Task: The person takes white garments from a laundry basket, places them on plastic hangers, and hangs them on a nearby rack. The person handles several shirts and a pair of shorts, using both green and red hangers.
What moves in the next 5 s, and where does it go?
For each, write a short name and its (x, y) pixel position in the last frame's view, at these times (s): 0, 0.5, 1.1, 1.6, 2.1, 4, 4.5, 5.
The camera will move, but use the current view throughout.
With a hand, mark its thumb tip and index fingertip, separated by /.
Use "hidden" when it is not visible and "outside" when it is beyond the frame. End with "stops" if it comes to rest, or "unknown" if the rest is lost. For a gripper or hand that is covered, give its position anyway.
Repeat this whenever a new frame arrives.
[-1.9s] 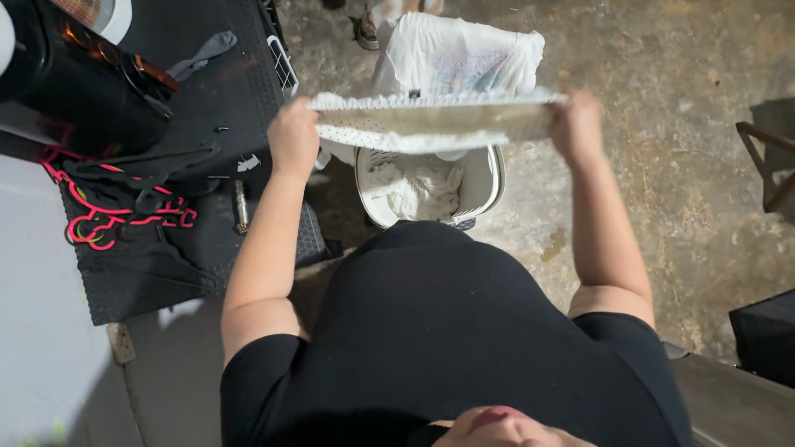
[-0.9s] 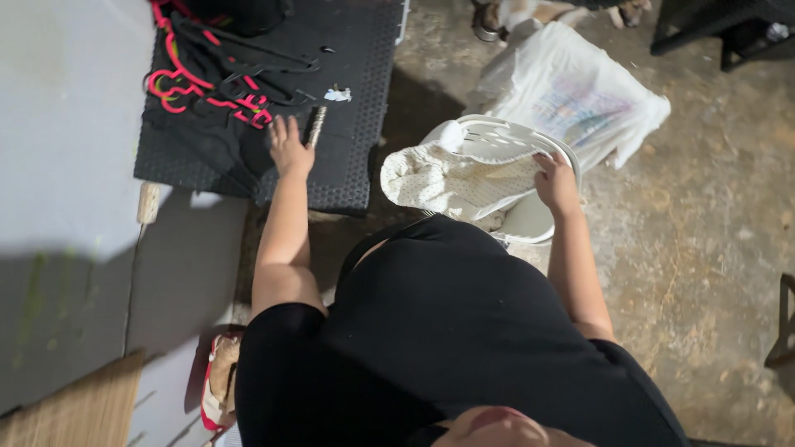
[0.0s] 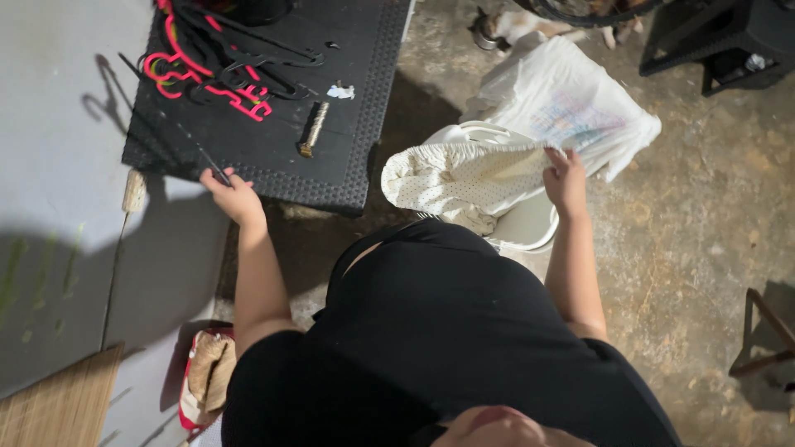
white dotted shorts: (460, 179) (547, 213) (607, 253) (654, 296) (665, 331) hidden (666, 146) (628, 131)
black plastic hanger: (174, 122) (525, 203) (703, 191) outside (742, 348) hidden hidden (659, 89)
white laundry basket: (503, 199) (503, 199) (503, 199) (503, 199) (503, 199) (503, 199) (483, 205) (489, 210)
left hand: (231, 172)/(217, 166) (453, 213)/(453, 198) (517, 188)/(530, 161) (559, 214)/(588, 204) (562, 161)/(603, 157) (484, 138)/(479, 87) (421, 203)/(418, 173) (426, 201)/(422, 171)
right hand: (552, 171)/(548, 149) (597, 193)/(595, 160) (676, 219)/(689, 231) (782, 315)/(780, 335) (707, 372)/(717, 386) unknown

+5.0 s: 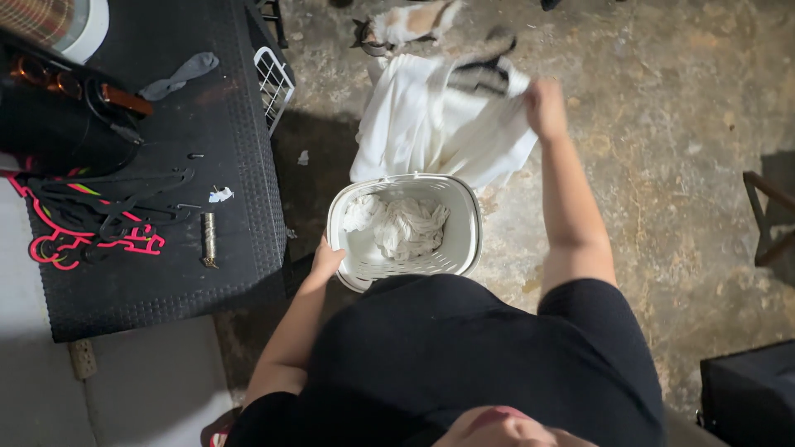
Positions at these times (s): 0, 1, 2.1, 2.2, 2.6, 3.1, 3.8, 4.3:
white dotted shorts: (462, 124) (443, 144) stops
black plastic hanger: (482, 72) (471, 91) hidden hidden hidden hidden hidden hidden
plain white shirt: (412, 228) (444, 231) (444, 268) (448, 264) (475, 213) (491, 175) (483, 176) (419, 211)
white laundry basket: (405, 231) (445, 245) (445, 252) (437, 241) (420, 238) (434, 235) stops
left hand: (343, 247)/(331, 222) (387, 246)/(377, 227) (373, 252)/(374, 236) (368, 249)/(372, 235) (368, 236)/(353, 217) (418, 234)/(414, 209) (326, 161)/(326, 167) (297, 207)/(296, 203)
right hand: (526, 101)/(526, 94) (444, 259)/(441, 254) (458, 254)/(453, 244) (466, 261)/(461, 245) (541, 243)/(549, 212) (571, 253)/(557, 193) (702, 212)/(682, 178) (558, 201)/(539, 182)

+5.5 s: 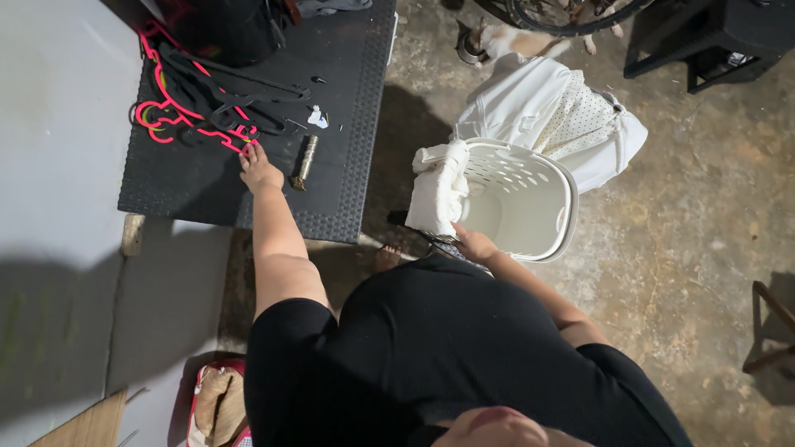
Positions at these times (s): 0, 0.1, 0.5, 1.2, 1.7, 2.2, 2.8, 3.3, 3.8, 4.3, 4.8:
plain white shirt: (437, 189) (437, 189) (437, 189) (437, 189) (437, 189) (437, 189) (437, 189) (437, 189) (433, 178) (431, 178) (449, 173)
black plastic hanger: (236, 89) (236, 89) (236, 89) (236, 89) (216, 106) (234, 95) (261, 88) (481, 159) (580, 167) (580, 165) (561, 171)
left hand: (270, 170)/(255, 140) (270, 172)/(255, 142) (265, 161)/(250, 152) (261, 125)/(247, 95) (233, 138)/(218, 131) (268, 150)/(252, 127) (242, 96)/(239, 91) (465, 143)/(470, 131) (424, 147)/(426, 142) (416, 133)/(418, 132) (459, 110)/(491, 97)
right hand: (455, 244)/(452, 221) (455, 244)/(451, 221) (454, 241)/(452, 219) (454, 245)/(449, 222) (456, 242)/(451, 219) (454, 244)/(449, 219) (445, 238)/(447, 218) (497, 181)/(497, 166) (586, 216)/(587, 210) (585, 211)/(585, 205) (584, 202)/(589, 197)

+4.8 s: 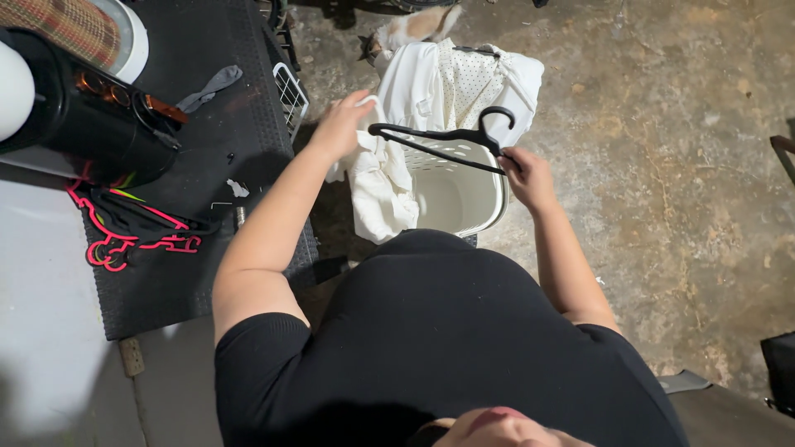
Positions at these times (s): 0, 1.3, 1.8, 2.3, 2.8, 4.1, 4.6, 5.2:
plain white shirt: (379, 184) (401, 160) (425, 186) (420, 163) (425, 166) (451, 112) (462, 98) (483, 74)
black plastic hanger: (460, 142) (435, 96) (462, 121) (496, 105) (472, 108) hidden hidden (549, 28)
white laundry basket: (447, 189) (447, 189) (447, 189) (447, 189) (447, 189) (447, 189) (427, 190) (430, 206)
left hand: (353, 128)/(375, 104) (354, 117)/(358, 100) (389, 144)/(389, 134) (352, 121)/(358, 112) (392, 139)/(387, 115) (363, 152)/(316, 117) (379, 224)/(374, 214) (376, 233)/(367, 215)
right hand: (500, 158)/(503, 152) (466, 171)/(476, 161) (466, 152)/(487, 133) (524, 105)/(521, 100) (499, 110)/(503, 102) unknown

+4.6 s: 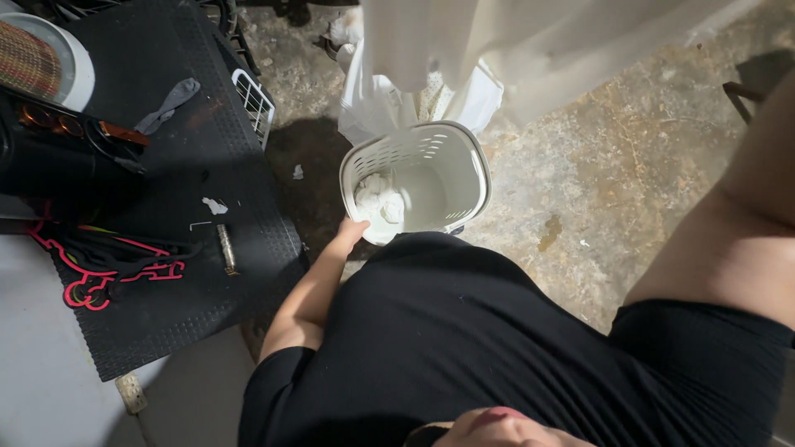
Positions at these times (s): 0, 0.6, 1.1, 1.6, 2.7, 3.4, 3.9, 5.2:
plain white shirt: (447, 92) (467, 72) (404, 59) (387, 68) stops
black plastic hanger: hidden (531, 12) outside (415, 21) stops
white shirt with red and blue print: (379, 202) (379, 202) (379, 202) (379, 202) (409, 159) (422, 106) (420, 93) (375, 155)
white laundry basket: (416, 181) (418, 193) (411, 199) (409, 187) (462, 151) (407, 175) stops
left hand: (370, 219)/(364, 210) (368, 229)/(358, 211) (357, 236)/(339, 215) (357, 223)/(362, 221) (374, 205)/(381, 186) (358, 202)/(361, 196) (404, 149)/(396, 125) (316, 197)/(329, 167)

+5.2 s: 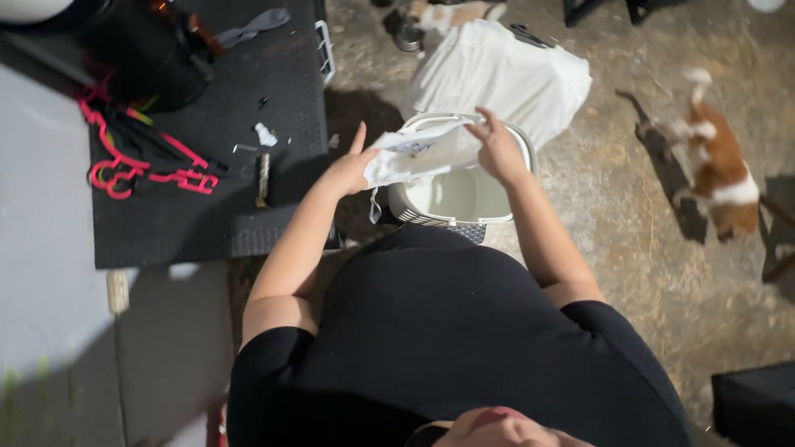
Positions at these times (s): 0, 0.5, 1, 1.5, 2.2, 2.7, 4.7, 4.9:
white shirt with red and blue print: (422, 151) (408, 162) (407, 171) (407, 175) (443, 155) (463, 154) hidden (660, 322)
black plastic hanger: (149, 149) (149, 149) (149, 149) (139, 196) (407, 168) (452, 119) hidden hidden
left hand: (360, 179)/(380, 153) (242, 183)/(230, 170) (219, 192)/(200, 168) (199, 205)/(172, 210) (353, 206)/(359, 192) (466, 191)/(476, 167) (445, 159)/(469, 141) (436, 173)/(453, 149)
right hand: (486, 148)/(464, 128) (448, 158)/(428, 135) (450, 172)/(432, 149) (453, 174)/(435, 152) (493, 135)/(471, 104) (503, 136)/(506, 122) unknown

